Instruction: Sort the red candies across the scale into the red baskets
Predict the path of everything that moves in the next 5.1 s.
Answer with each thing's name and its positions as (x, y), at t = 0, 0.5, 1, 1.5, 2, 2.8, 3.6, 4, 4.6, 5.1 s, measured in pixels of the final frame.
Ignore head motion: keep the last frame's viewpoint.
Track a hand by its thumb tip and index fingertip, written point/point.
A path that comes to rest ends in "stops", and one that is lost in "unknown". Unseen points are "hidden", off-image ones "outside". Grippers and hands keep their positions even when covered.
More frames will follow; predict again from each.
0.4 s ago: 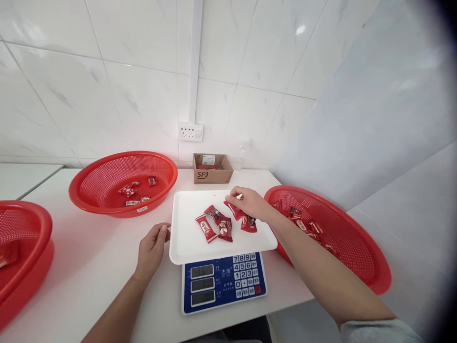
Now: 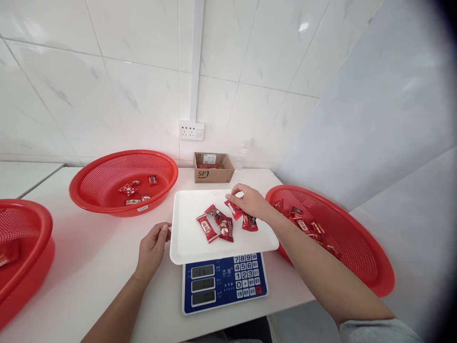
red candy with white label: (234, 209) (230, 215) (230, 215) (230, 215) (230, 215) (229, 210) (232, 215) (225, 218) (219, 225) (219, 225)
handful of red candies: (249, 222) (247, 217) (227, 202) (221, 204) (245, 202) hidden (245, 227) (241, 231) (299, 235) (297, 240)
left hand: (168, 225)/(172, 227) (169, 225)/(173, 226) (170, 226)/(174, 227) (171, 226)/(176, 227) (172, 226)/(176, 226) (172, 226)/(176, 227) (171, 226)/(176, 227) (172, 227)/(177, 227) (150, 221)/(155, 220) (200, 238)/(203, 234)
right hand: (227, 195)/(233, 198) (231, 193)/(234, 196) (221, 197)/(219, 199) (222, 204)/(216, 201) (247, 197)/(236, 191) (229, 214)/(233, 213) (233, 213)/(231, 213) (227, 217)/(226, 212) (292, 228)/(293, 218) (293, 231)/(294, 223)

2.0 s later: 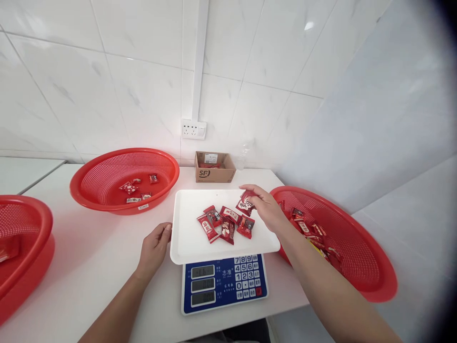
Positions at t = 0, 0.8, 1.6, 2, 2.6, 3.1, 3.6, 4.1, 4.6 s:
red candy with white label: (230, 214) (230, 210) (233, 215) (226, 218) (219, 224) stops
handful of red candies: (246, 202) hidden (246, 227) (241, 231) (300, 237) (298, 241) (300, 244) (300, 247) (297, 246)
left hand: (172, 226)/(176, 226) (172, 225)/(176, 226) (171, 225)/(176, 226) (172, 226)/(177, 226) (150, 219)/(155, 219) (200, 238)/(203, 234) (235, 246)/(233, 232) (220, 246)/(222, 230) (184, 244)/(187, 234)
right hand: (248, 197)/(237, 191) (230, 214)/(234, 213) (234, 213)/(232, 213) (228, 218)/(227, 212) (293, 230)/(295, 219) (295, 233)/(295, 224) (297, 236)/(293, 228) (296, 238)/(292, 230) (295, 237)/(290, 230)

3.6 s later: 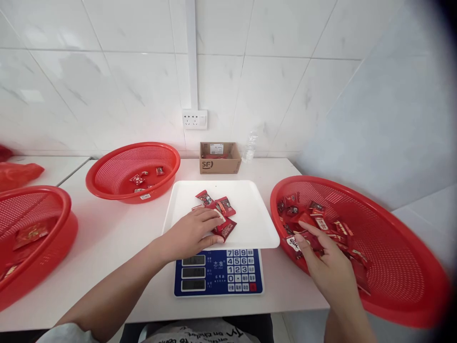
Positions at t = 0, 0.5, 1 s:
left hand: (222, 238)/(225, 225) (207, 238)/(212, 222) (173, 233)/(179, 224)

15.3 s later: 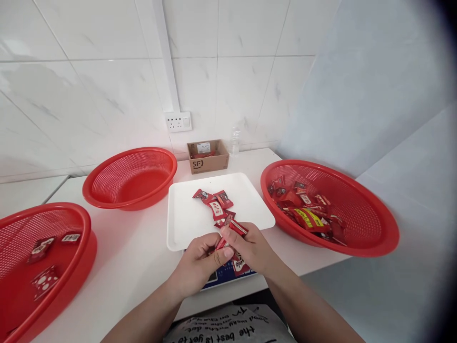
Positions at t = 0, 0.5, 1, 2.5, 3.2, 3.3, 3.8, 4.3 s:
red candy with white label: (224, 242) (213, 221) (218, 229) (222, 231) (213, 230) stops
handful of red candies: (239, 248) (231, 253) (241, 261) (246, 249) (240, 265) (240, 265) (241, 265) (237, 267)
left hand: (233, 247)/(217, 261) (209, 223)/(216, 245) (211, 227)/(214, 246) (219, 232)/(221, 230) (210, 218)/(212, 223) (208, 217)/(214, 221) (208, 214)/(226, 219) (211, 217)/(225, 225)
right hand: (220, 227)/(235, 246) (216, 232)/(216, 231) (218, 240)/(220, 243) (228, 220)/(235, 235) (216, 244)/(221, 252) (216, 242)/(222, 251) stops

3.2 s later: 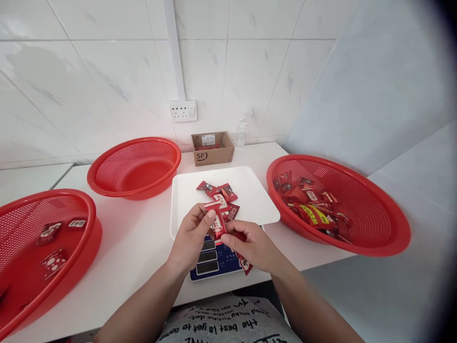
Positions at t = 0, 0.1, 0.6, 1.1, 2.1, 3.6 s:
red candy with white label: (216, 222) (217, 222) (221, 219) (220, 220) (138, 167) hidden
handful of red candies: (243, 257) (244, 257) (244, 257) (241, 259) (248, 266) (252, 259)
left hand: (214, 210)/(216, 214) (213, 208)/(219, 213) (212, 206)/(231, 211) (215, 209)/(230, 218) (203, 194)/(216, 185) (196, 173)/(193, 172)
right hand: (220, 235)/(224, 243) (220, 234)/(226, 243) (224, 229)/(228, 239) (222, 231)/(226, 241) (229, 239)/(227, 248) (236, 239)/(232, 249)

